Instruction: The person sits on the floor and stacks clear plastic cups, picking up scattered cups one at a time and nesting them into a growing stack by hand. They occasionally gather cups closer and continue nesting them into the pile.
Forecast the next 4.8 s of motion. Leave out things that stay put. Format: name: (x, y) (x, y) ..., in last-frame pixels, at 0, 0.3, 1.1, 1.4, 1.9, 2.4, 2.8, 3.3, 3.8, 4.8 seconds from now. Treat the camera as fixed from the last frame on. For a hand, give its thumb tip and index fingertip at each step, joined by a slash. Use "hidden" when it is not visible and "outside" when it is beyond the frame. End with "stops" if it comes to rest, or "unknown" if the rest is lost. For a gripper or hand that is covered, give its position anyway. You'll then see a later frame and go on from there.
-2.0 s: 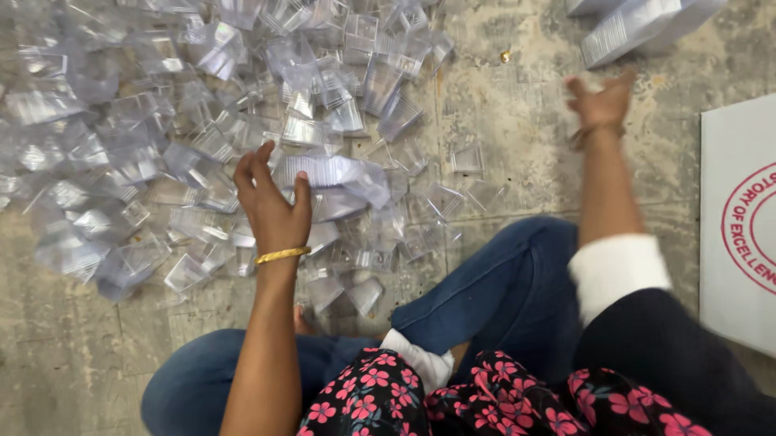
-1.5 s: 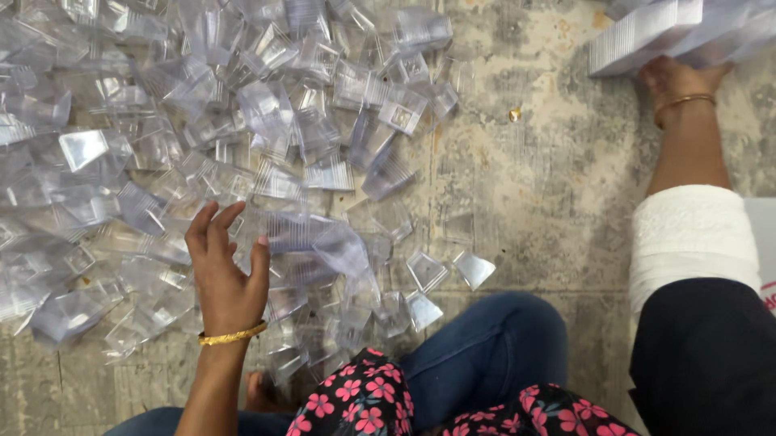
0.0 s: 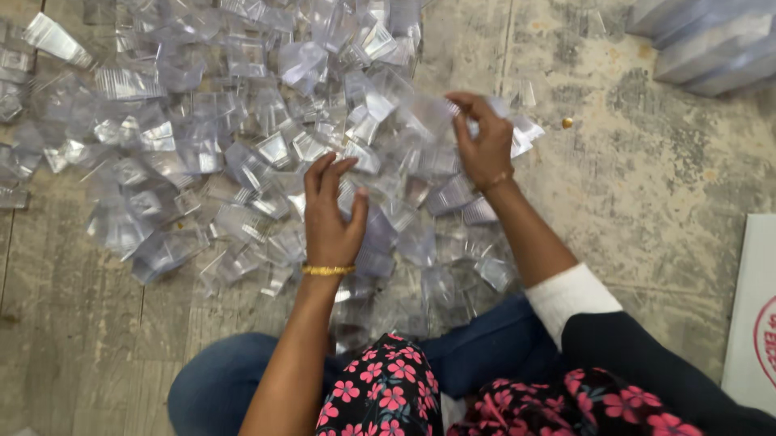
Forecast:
short stack of clear plastic cups: (430, 117) (419, 214) (428, 235) (384, 234) (340, 221) (370, 263) (362, 252) (356, 242) (354, 237) (349, 225)
clear plastic cup: hidden hidden hidden (443, 266) (388, 227) (411, 242) hidden hidden hidden hidden
clear plastic cup: hidden hidden hidden hidden hidden hidden (450, 231) (421, 207) (434, 227) hidden
clear plastic cup: hidden hidden hidden hidden (386, 330) (386, 330) (386, 330) (386, 330) (386, 330) (380, 305)
left hand: (368, 192)/(356, 157) (435, 243)/(426, 176) (430, 264)/(433, 209) (396, 263)/(384, 202) (331, 193)/(334, 181) (387, 235)/(390, 241) (369, 218)/(374, 229) (351, 204)/(354, 214) (354, 205)/(362, 207) (341, 191)/(343, 189)
right hand: (455, 119)/(451, 99) (437, 194)/(437, 184) (445, 260)/(453, 211) (450, 259)/(439, 249) (410, 224)/(405, 211) (424, 273)/(431, 222) (452, 258)/(451, 224) (416, 234)/(428, 197) (444, 256)/(457, 205) (381, 296)/(374, 289)

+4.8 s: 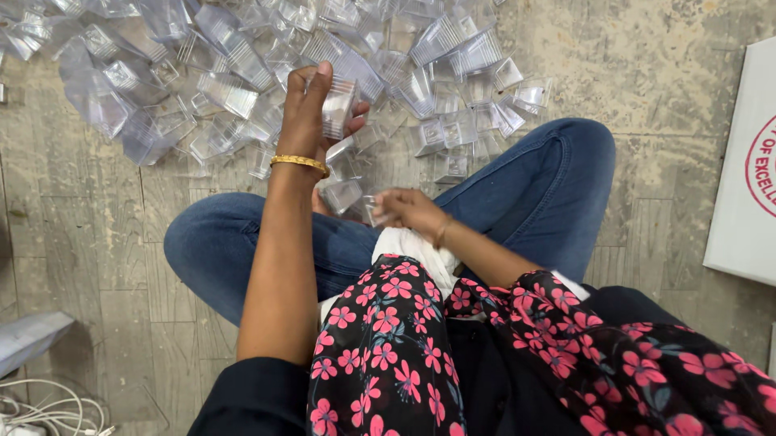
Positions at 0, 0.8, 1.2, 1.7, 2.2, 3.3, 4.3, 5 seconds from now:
short stack of clear plastic cups: (337, 109) (356, 117) (328, 102) (326, 108) (361, 124) (393, 159) (399, 162) (353, 108)
clear plastic cup: (506, 119) (506, 119) (506, 119) (506, 119) (506, 113) (422, 118) hidden hidden
left hand: (324, 66)/(327, 73) (333, 65)/(349, 82) (302, 56)/(314, 66) (307, 71)/(315, 86) (352, 85)/(355, 100) (407, 135)/(401, 148) (408, 146)/(419, 108) (356, 99)/(349, 67)
right hand: (380, 200)/(372, 197) (407, 213)/(400, 195) (360, 211)/(330, 201) (390, 146)/(381, 108) (520, 128)/(516, 111) (446, 129)/(437, 118) (444, 126)/(434, 115) (395, 133)/(384, 99)

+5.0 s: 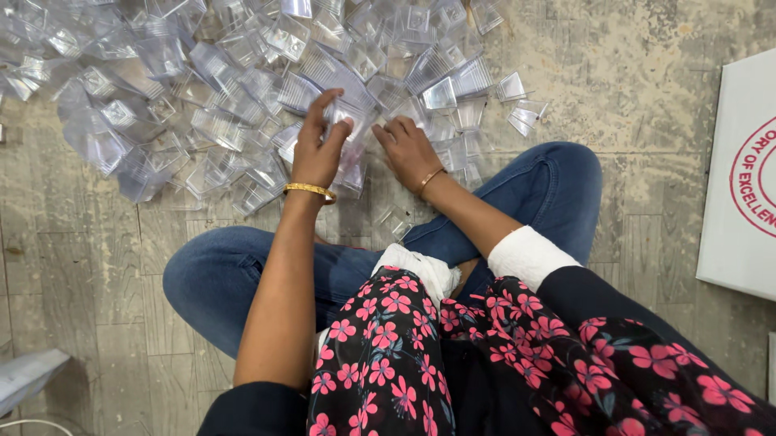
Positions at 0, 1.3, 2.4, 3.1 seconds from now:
short stack of clear plastic cups: (347, 133) (386, 174) (403, 165) (387, 150)
left hand: (349, 125)/(342, 94) (394, 163)/(394, 120) (406, 172)/(415, 132) (394, 163)/(394, 114)
right hand: (389, 154)/(377, 122) (435, 149)/(429, 136) (436, 170)/(428, 147) (470, 173)/(467, 143)

